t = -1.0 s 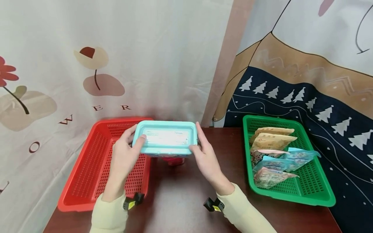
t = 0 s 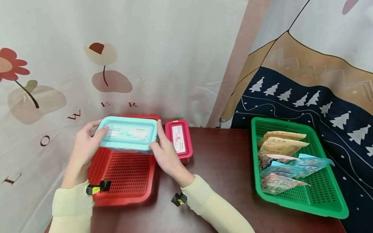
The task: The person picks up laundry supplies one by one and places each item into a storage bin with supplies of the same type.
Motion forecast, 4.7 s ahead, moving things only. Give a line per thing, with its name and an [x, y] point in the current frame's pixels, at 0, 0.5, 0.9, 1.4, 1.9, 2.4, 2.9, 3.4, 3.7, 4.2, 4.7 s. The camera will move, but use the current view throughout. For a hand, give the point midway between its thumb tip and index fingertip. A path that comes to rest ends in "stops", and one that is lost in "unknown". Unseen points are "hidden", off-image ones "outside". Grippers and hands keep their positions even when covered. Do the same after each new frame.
light blue lidded plastic box: [127, 134] [120, 136] [120, 137] [125, 141] [122, 142] [126, 142] stops
left hand: [99, 123] [95, 127] [98, 131] [103, 132] [100, 131] [106, 127] [109, 128] [120, 129] [123, 132] [128, 136] [148, 137]
right hand: [149, 130] [136, 133] [132, 129] [135, 133] [128, 129] [136, 133] [158, 148] [164, 150] [164, 149] [165, 150] [175, 156]

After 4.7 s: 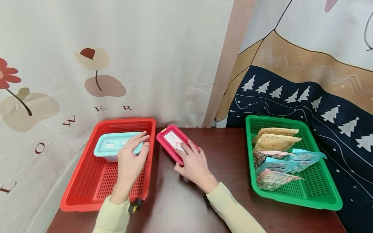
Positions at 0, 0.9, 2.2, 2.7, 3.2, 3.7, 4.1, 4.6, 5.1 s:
pink lidded plastic box: [177, 144] [188, 151] [196, 151] [197, 151] [197, 151] [197, 154] [198, 153] [195, 150] [186, 148]
left hand: [142, 139] [173, 143] [178, 151] [175, 148] [176, 148] [175, 150] [174, 148] [170, 144] [161, 141]
right hand: [171, 157] [189, 161] [209, 144] [210, 146] [209, 147] unknown

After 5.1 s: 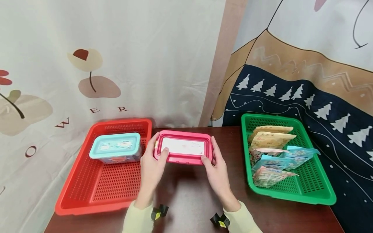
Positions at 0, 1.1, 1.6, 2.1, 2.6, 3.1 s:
pink lidded plastic box: [183, 148] [137, 152] [119, 156] [104, 165] [102, 170] [105, 175]
left hand: [157, 141] [107, 143] [88, 148] [71, 158] [71, 164] [75, 168]
right hand: [201, 147] [159, 150] [141, 153] [124, 158] [121, 163] [118, 168]

